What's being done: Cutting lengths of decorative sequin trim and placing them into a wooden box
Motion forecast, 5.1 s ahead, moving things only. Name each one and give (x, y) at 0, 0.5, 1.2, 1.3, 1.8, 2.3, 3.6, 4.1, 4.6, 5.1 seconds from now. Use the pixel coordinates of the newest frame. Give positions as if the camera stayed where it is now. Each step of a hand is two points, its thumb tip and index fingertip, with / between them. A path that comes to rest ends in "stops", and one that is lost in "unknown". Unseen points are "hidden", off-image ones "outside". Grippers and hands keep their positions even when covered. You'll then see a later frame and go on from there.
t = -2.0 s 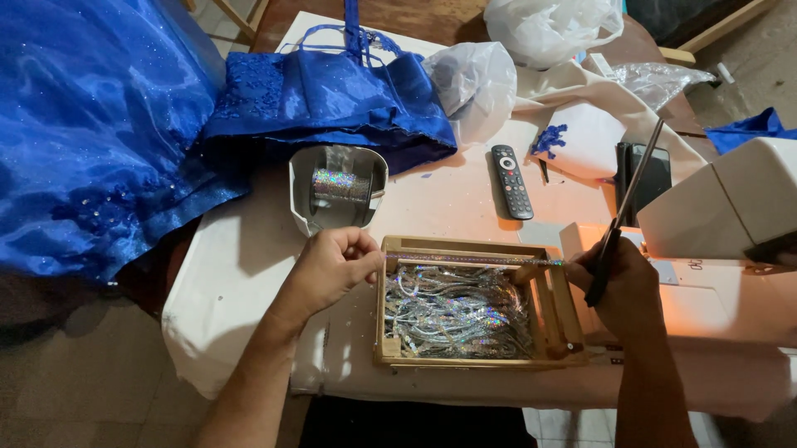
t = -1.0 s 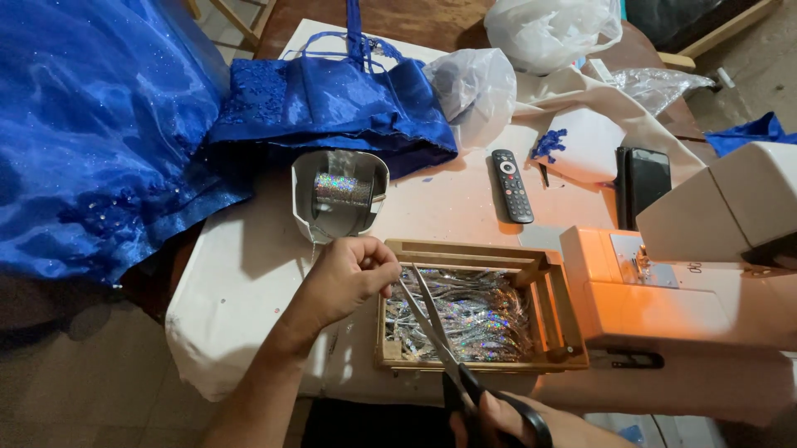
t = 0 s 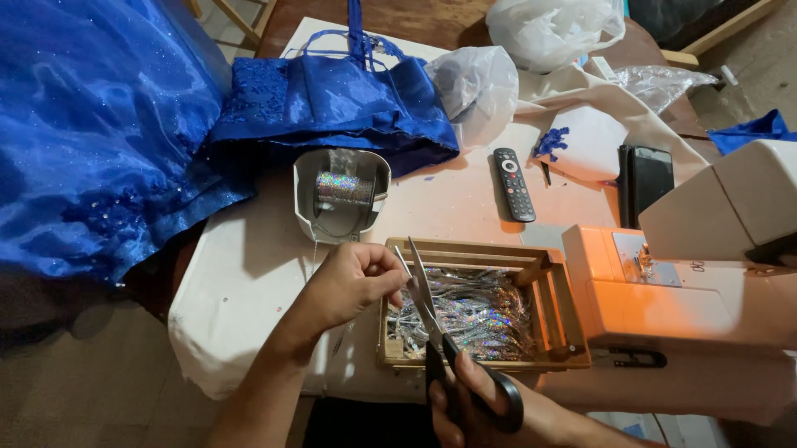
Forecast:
black-handled scissors: (440, 343) (455, 338) (493, 256) (492, 257) (603, 232) (616, 231) (440, 343) (463, 333) (497, 255) (599, 235)
silver sequin trim strand: (410, 279) (402, 277) (434, 302) (436, 301) (463, 272) (468, 264) (411, 284) (405, 285) (437, 304) (471, 269)
left hand: (409, 277)/(408, 284) (404, 276)/(404, 286) (432, 304)/(431, 311) (434, 304)/(433, 311) (402, 280)/(405, 283) (383, 263)/(382, 269) (407, 287)/(411, 291) (409, 285)/(408, 289) (434, 308)/(432, 315) (403, 278)/(407, 280)
right hand: (464, 354)/(439, 412) (465, 379)/(459, 409) (444, 310)/(451, 299) (441, 310)/(455, 300) (542, 281)/(558, 261) (572, 274)/(587, 270) (459, 365)/(457, 420) (465, 391)/(462, 399) (448, 311)/(460, 298) (549, 267)/(557, 272)

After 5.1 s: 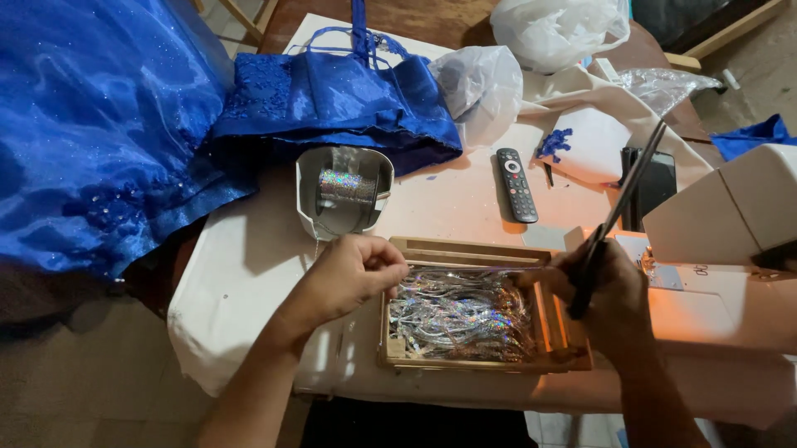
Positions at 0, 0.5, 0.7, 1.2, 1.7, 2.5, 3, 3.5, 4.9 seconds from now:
black-handled scissors: (603, 234) (618, 233) (615, 241) (461, 367) (441, 331) (496, 249) (508, 248) (622, 232) (444, 330)
silver sequin trim strand: (473, 266) (471, 261) (396, 266) (411, 270) (413, 274) (441, 295) (451, 291) (471, 261) (413, 273)
left hand: (406, 274)/(410, 276) (386, 256)/(385, 262) (388, 261)/(389, 267) (406, 269)/(408, 275) (410, 273)/(411, 280) (439, 296)/(439, 305) (432, 296)/(438, 299) (389, 256)/(389, 260) (409, 274)/(411, 279)
right hand: (551, 265)/(559, 271) (570, 273)/(591, 269) (567, 285)/(589, 283) (487, 391)/(462, 424) (456, 345)/(445, 394) (448, 301)/(460, 287) (476, 287)/(491, 276) (573, 274)/(593, 268) (464, 351)/(454, 409)

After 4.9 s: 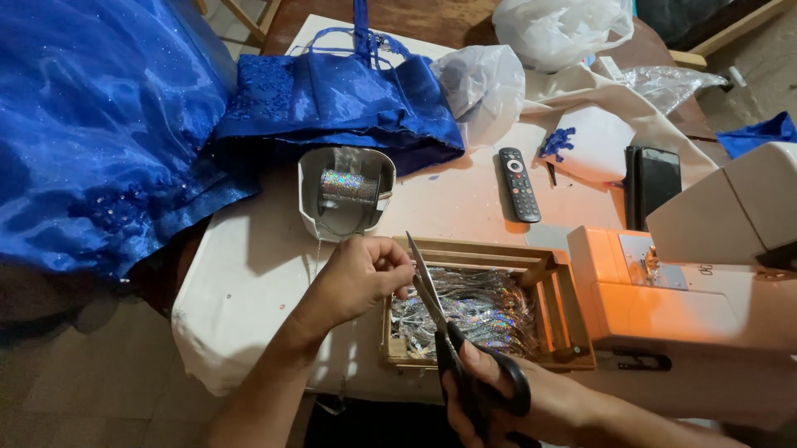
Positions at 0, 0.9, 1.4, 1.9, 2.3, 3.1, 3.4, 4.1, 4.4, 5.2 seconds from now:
black-handled scissors: (446, 331) (445, 332) (505, 260) (527, 243) (599, 220) (628, 232) (540, 324) (444, 330) (477, 310) (498, 261)
silver sequin trim strand: (415, 274) (410, 269) (442, 295) (458, 282) (475, 262) (399, 267) (405, 269) (417, 276) (413, 272) (449, 290)
left hand: (411, 274)/(412, 280) (410, 267)/(410, 275) (439, 295)/(439, 300) (438, 291)/(440, 289) (403, 263)/(402, 269) (392, 263)/(391, 271) (398, 266)/(401, 272) (414, 276)/(415, 284) (415, 271)/(413, 277) (447, 294)/(448, 301)
right hand: (465, 352)/(456, 409) (458, 350)/(474, 410) (451, 313)/(477, 300) (473, 290)/(500, 271) (558, 268)/(574, 258) (584, 276)/(600, 275) (587, 383)/(526, 371) (456, 348)/(470, 421) (468, 384)/(467, 393) (457, 302)/(474, 283)

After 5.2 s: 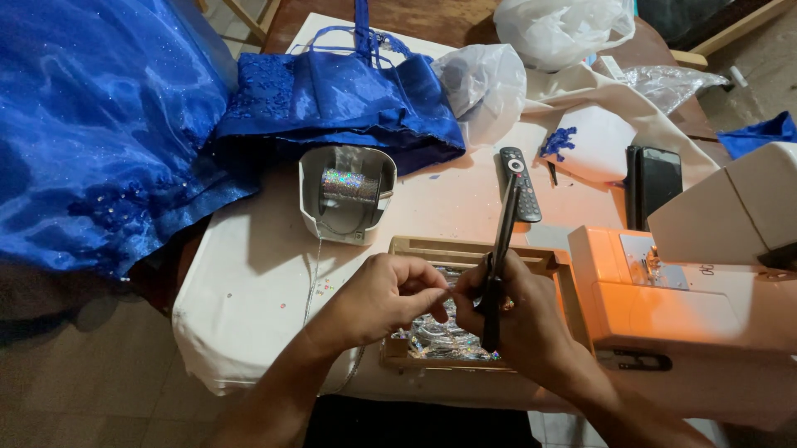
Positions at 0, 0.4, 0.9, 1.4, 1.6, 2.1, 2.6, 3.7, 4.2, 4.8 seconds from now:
black-handled scissors: (498, 261) (622, 233) (629, 237) (616, 246) (504, 345) (444, 330) (436, 319) (693, 380) (659, 335) (651, 286)
silver sequin trim strand: (450, 290) (484, 267) (483, 266) (398, 268) (399, 266) (405, 267) (405, 262) (332, 261) (324, 267) (323, 269)
left hand: (448, 293)/(448, 300) (415, 275)/(412, 277) (390, 265)/(389, 272) (389, 264)/(389, 273) (393, 264)/(393, 271) (397, 268)/(401, 274) (402, 262)/(402, 272) (317, 257)/(318, 255) (310, 257)/(309, 255) (311, 257)/(310, 258)
right hand: (458, 302)/(474, 283) (573, 285)/(582, 268) (589, 281)/(600, 273) (581, 298)/(591, 300) (552, 391)/(513, 385) (467, 337)/(457, 403) (449, 331)/(451, 390) (634, 391)/(610, 385) (620, 383)/(629, 354) (663, 332)/(667, 317)

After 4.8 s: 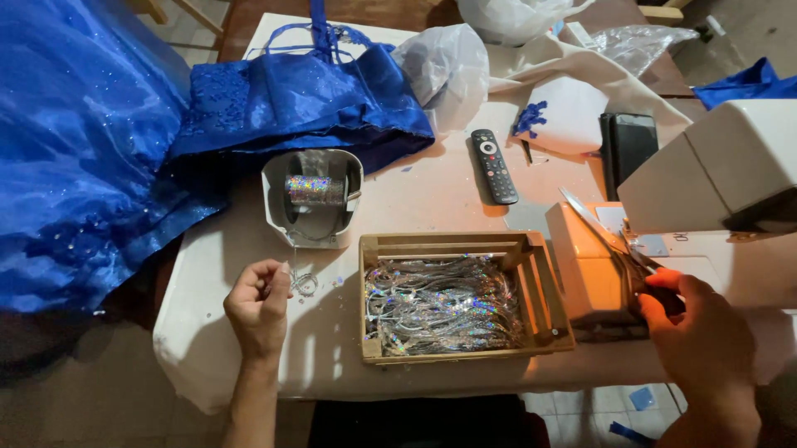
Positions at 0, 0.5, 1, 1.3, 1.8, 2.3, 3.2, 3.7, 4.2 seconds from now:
black-handled scissors: (626, 258) (588, 279) stops
silver sequin trim strand: (298, 279) (306, 259) (323, 241) (329, 238) (353, 224) (381, 210) (325, 234) (309, 249) (346, 264)
left hand: (283, 268)/(283, 269) (301, 260)/(305, 258) (325, 249)/(335, 246) (329, 250)/(343, 244) (321, 267)/(323, 262) (328, 230)/(325, 230) (296, 154)/(301, 158) (214, 250)/(207, 249) (335, 242)/(320, 243)
right hand: (645, 302)/(649, 286) (390, 282)/(389, 254) (330, 256)/(320, 238) (336, 248)/(333, 239) (404, 149)/(399, 151) (399, 154)/(396, 158) (390, 166)/(389, 169) (389, 168)/(383, 172) (385, 176)/(383, 179)

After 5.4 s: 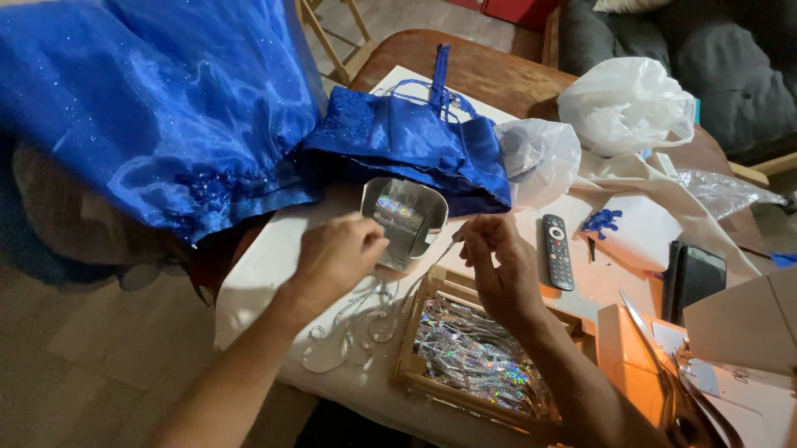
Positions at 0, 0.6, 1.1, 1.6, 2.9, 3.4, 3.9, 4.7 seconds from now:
silver sequin trim strand: (380, 299) (395, 300) (385, 294) (410, 279) (381, 310) (407, 215) (374, 318) (395, 266)
left hand: (384, 239)/(381, 243) (401, 269)/(397, 273) (412, 204)/(423, 197) (415, 277)/(429, 267) (395, 267)/(393, 274) (440, 182)/(439, 175) (378, 275)/(366, 279) (443, 62)/(444, 65)
right hand: (471, 233)/(467, 233) (472, 232)/(470, 232) (467, 234)/(462, 235) (468, 234)/(465, 236) (462, 263)/(470, 262) stops

